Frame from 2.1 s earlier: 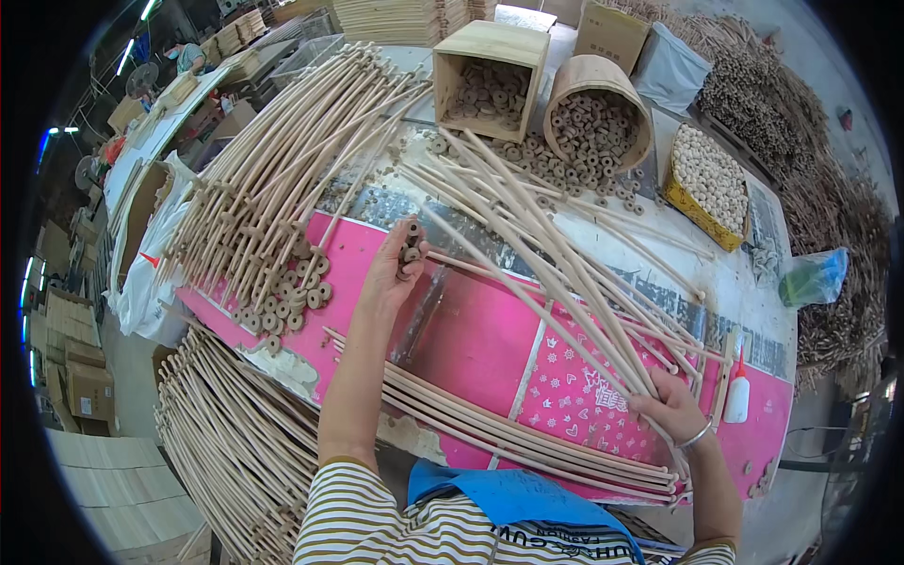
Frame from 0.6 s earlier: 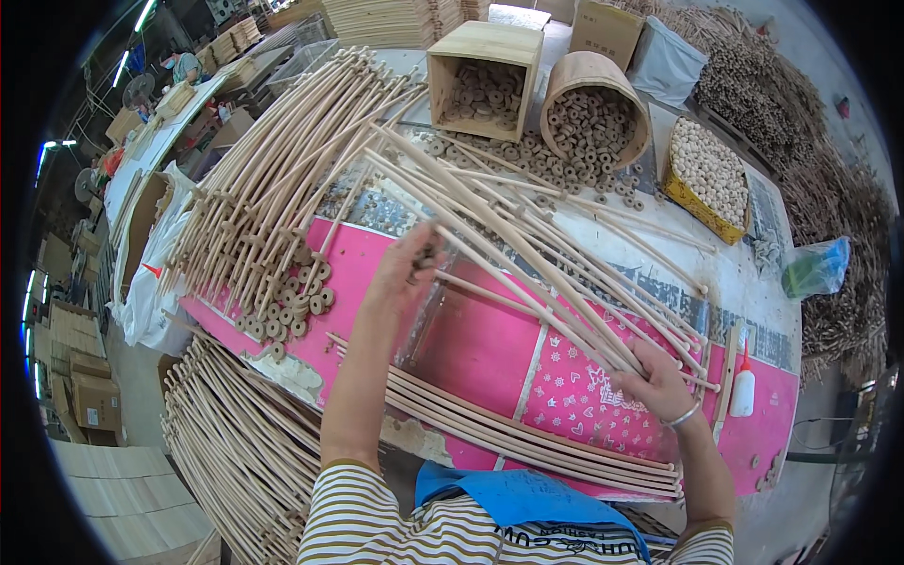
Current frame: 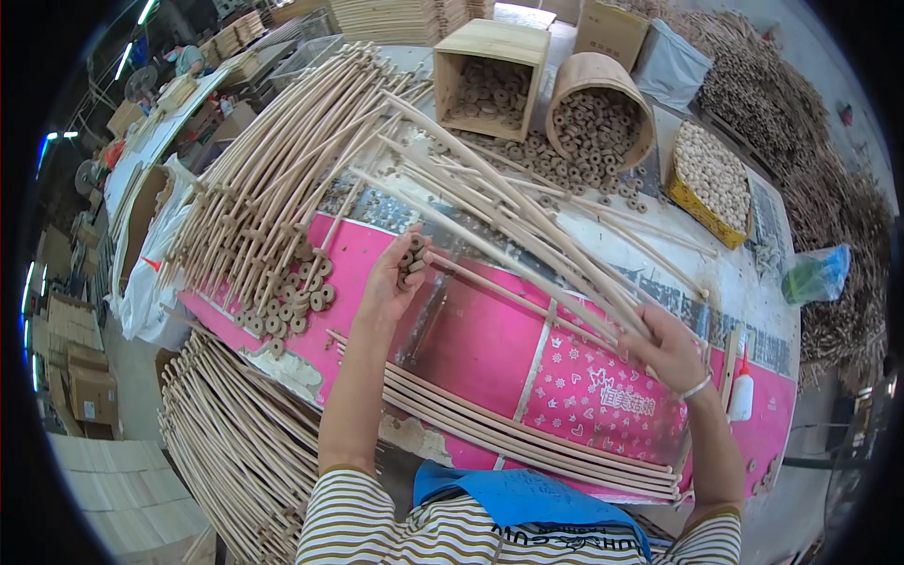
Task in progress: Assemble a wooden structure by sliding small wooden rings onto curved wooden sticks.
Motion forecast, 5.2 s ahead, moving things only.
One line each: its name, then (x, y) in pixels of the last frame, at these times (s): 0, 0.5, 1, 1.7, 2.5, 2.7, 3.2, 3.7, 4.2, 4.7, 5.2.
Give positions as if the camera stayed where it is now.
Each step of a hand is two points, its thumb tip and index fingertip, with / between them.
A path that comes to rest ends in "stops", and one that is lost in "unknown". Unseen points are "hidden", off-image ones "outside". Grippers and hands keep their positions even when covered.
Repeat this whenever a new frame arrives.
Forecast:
handful of small wooden rings: (411, 261) (386, 248) (393, 248) (443, 271) (392, 249) (410, 254) (437, 268) (398, 252) (391, 253) (478, 277) (398, 253)
bunch of wooden sticks: (530, 240) (558, 280) (550, 275) (545, 226) (549, 288) (556, 289) (563, 236) (546, 312) (543, 311) (551, 282) (564, 317)
left hand: (404, 232)/(419, 229) (370, 216)/(384, 221) (381, 219)/(394, 219) (436, 236)/(451, 242) (380, 224)/(393, 216) (404, 226)/(415, 222) (430, 237)/(447, 237) (387, 227)/(400, 217) (381, 226)/(391, 213) (492, 246)/(494, 233) (392, 232)/(404, 227)
right hand: (624, 338)/(627, 329) (623, 381)/(626, 372) (616, 375)/(619, 363) (610, 308)/(618, 295) (618, 374)/(614, 370) (610, 367)/(607, 366) (626, 298)/(625, 288) (617, 374)/(612, 365) (627, 379)/(624, 370) (602, 332)/(600, 320) (626, 357)/(619, 341)

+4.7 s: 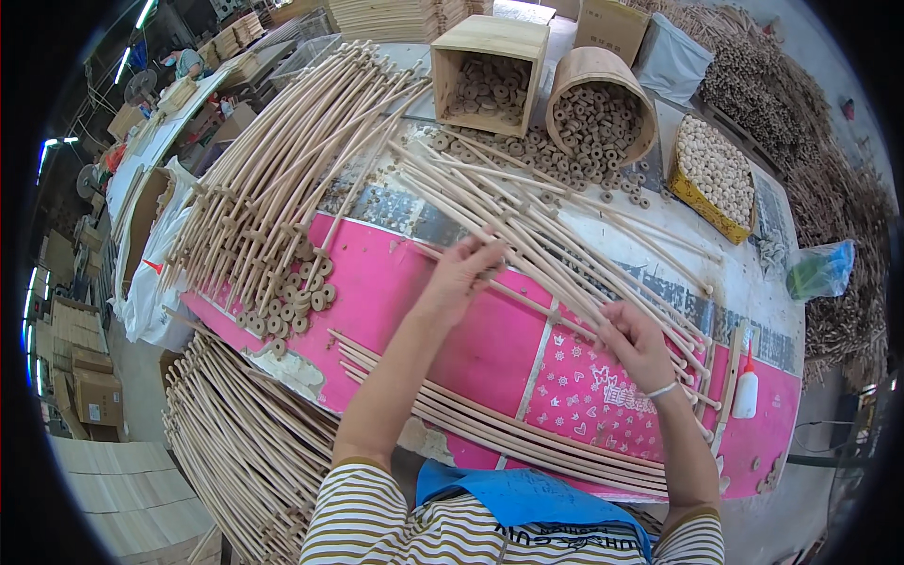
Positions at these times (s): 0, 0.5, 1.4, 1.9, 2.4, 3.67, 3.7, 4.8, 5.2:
handful of small wooden rings: (477, 275) (398, 252) (399, 252) (463, 276) (382, 285) (372, 282) (373, 281) (373, 257) (381, 261)
bunch of wooden sticks: (551, 280) (565, 315) (561, 337) (559, 320) (572, 319) hidden hidden hidden hidden
few ball-tipped wooden sticks: (506, 420) (506, 420) (506, 420) (506, 420) (503, 419) (528, 363) (528, 362) (527, 339) (528, 341)
left hand: (491, 244)/(493, 231) (391, 231)/(403, 226) (387, 223)/(397, 217) (469, 239)/(473, 231) (380, 263)/(384, 247) (354, 249)/(374, 250) (356, 249)/(376, 249) (360, 229)/(372, 215) (373, 228)/(375, 212)
right hand: (603, 330)/(600, 317) (628, 355)/(620, 339) (604, 374)/(596, 359) (581, 338)/(573, 323) (548, 454)/(555, 423) (598, 423)/(596, 420) (598, 423)/(596, 420) (606, 400)/(607, 394) (600, 399)/(602, 393)

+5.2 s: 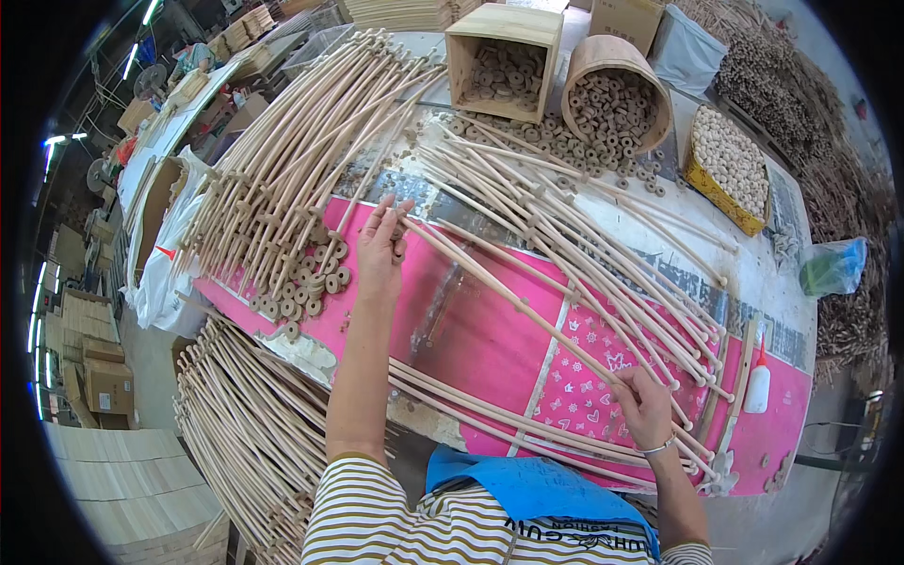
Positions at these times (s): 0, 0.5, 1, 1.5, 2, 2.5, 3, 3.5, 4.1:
handful of small wooden rings: (397, 244) (388, 264) (379, 282) (348, 284) (393, 282) (398, 281) (409, 286) (482, 322) (387, 251)
few ball-tipped wooden sticks: (544, 325) (556, 279) (574, 309) (574, 309) (574, 309) (574, 309) (574, 309) hidden hidden
few ball-tipped wooden sticks: (508, 422) (508, 422) (517, 426) (532, 366) (532, 356) (536, 354) (546, 351) (561, 289) (535, 338)
left hand: (390, 211)/(392, 196) (473, 226)/(450, 205) (383, 261)/(384, 234) (343, 248)/(344, 224) (384, 249)/(390, 231) (390, 252)/(395, 234) (399, 248)/(412, 237) (478, 256)/(502, 264) (348, 201)/(386, 193)
right hand: (615, 387)/(617, 382) (598, 314)/(600, 311) (549, 455)/(560, 430) (583, 430)/(591, 425) (590, 416)/(597, 414) (590, 415)/(597, 413) (589, 408)/(598, 407) (589, 338)/(601, 332) (605, 409)/(601, 403)

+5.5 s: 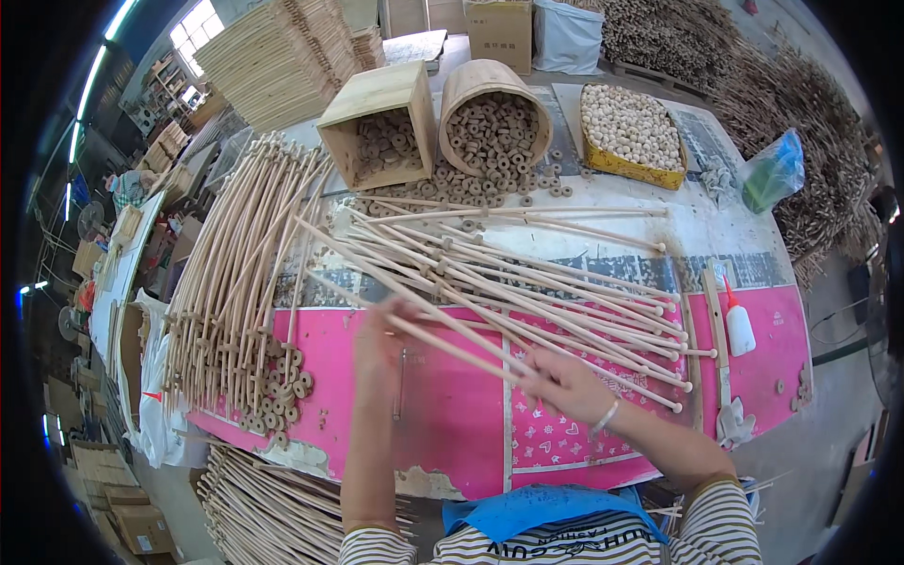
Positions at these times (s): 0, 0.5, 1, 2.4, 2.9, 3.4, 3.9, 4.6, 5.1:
few ball-tipped wooden sticks: (473, 346) (540, 220) (587, 265) (536, 462) (576, 417) (564, 394) (556, 381) (574, 363) (587, 377)
pile of ball-tipped sticks with rings: (516, 290) (516, 290) (516, 290) (516, 290) (570, 297) (567, 294) (550, 306) (547, 314) (554, 310)
left hand: (372, 306)/(406, 301) (432, 237)/(431, 237) (466, 222)/(464, 216) (480, 397)/(498, 353) (523, 314)/(559, 263) (503, 313)/(549, 245) (481, 307)/(516, 251) (474, 328)/(499, 302) (504, 304)/(511, 284)
right hand: (519, 381)/(515, 382) (601, 282)/(597, 262) (645, 330)/(638, 311) (526, 477)/(520, 446) (520, 423)/(519, 415) (526, 399)/(526, 390) (505, 383)/(508, 377) (523, 360)/(524, 356) (563, 377)/(575, 348)

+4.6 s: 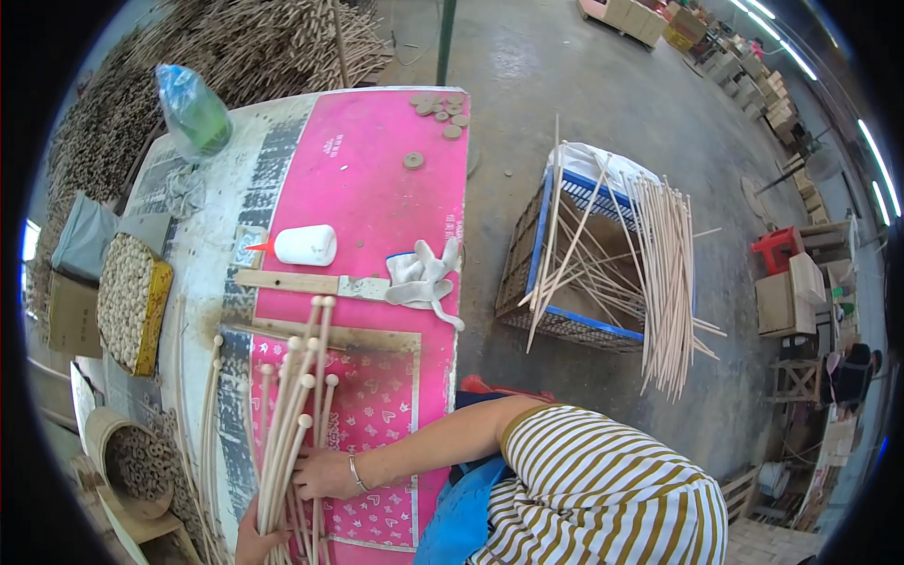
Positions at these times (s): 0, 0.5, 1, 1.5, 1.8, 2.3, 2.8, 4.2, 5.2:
few ball-tipped wooden sticks: (319, 459) (316, 490) (316, 490) hidden hidden hidden hidden hidden hidden
pile of ball-tipped sticks with rings: (282, 452) (285, 462) (275, 450) (262, 457) (293, 473) (331, 475) (327, 474) (313, 462) (309, 452)
left hand: (289, 538)/(271, 500) (269, 507)/(255, 484) (264, 495)/(215, 471) (240, 484)/(211, 466) (262, 494)/(230, 472) (291, 515)/(269, 489) (261, 499)/(244, 483) (257, 488)/(241, 474) (244, 471)/(241, 464)
right hand: (320, 495)/(315, 494) (328, 483)/(297, 474) (285, 447)/(258, 432) (249, 453)/(233, 448) (266, 458)/(258, 452) (318, 482)/(296, 485) (303, 467)/(290, 466) (287, 397)/(278, 396) (268, 308)/(260, 307)

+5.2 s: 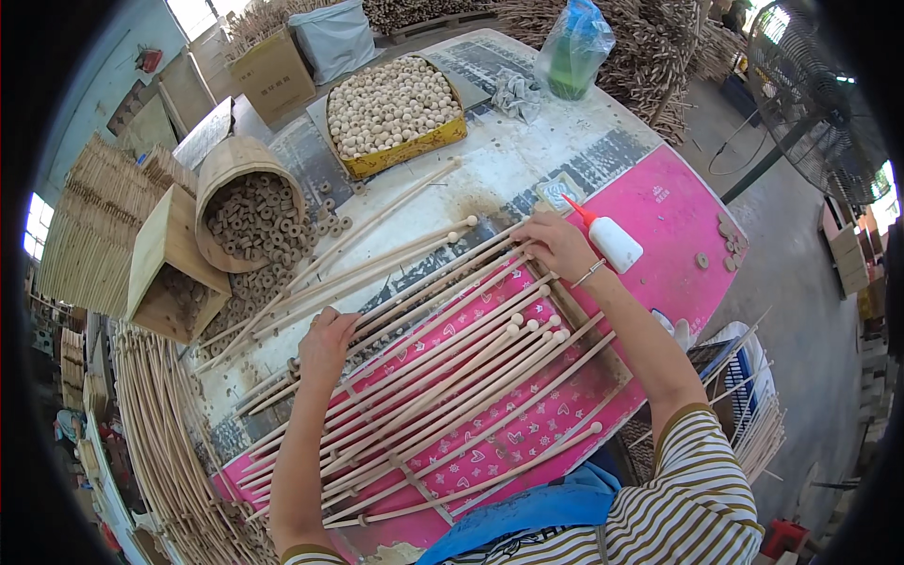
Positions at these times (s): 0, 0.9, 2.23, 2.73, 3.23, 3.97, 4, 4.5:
single wooden stick with ring: (325, 256) (325, 256) (325, 256) (325, 256) (361, 264) (369, 275) stops
left hand: (354, 328)/(356, 320) (346, 328)/(349, 319) (323, 308)/(334, 274) (356, 298)/(370, 270) (378, 291)/(387, 264) (325, 296)/(335, 285) (330, 297)/(340, 285) (333, 301)/(344, 285)
right hand: (528, 247)/(522, 239) (539, 244)/(537, 239) (544, 238)/(540, 236) (526, 217)/(514, 201) (521, 215)/(504, 197) (520, 223)/(506, 217) (521, 224)/(506, 216) (526, 205)/(520, 202)

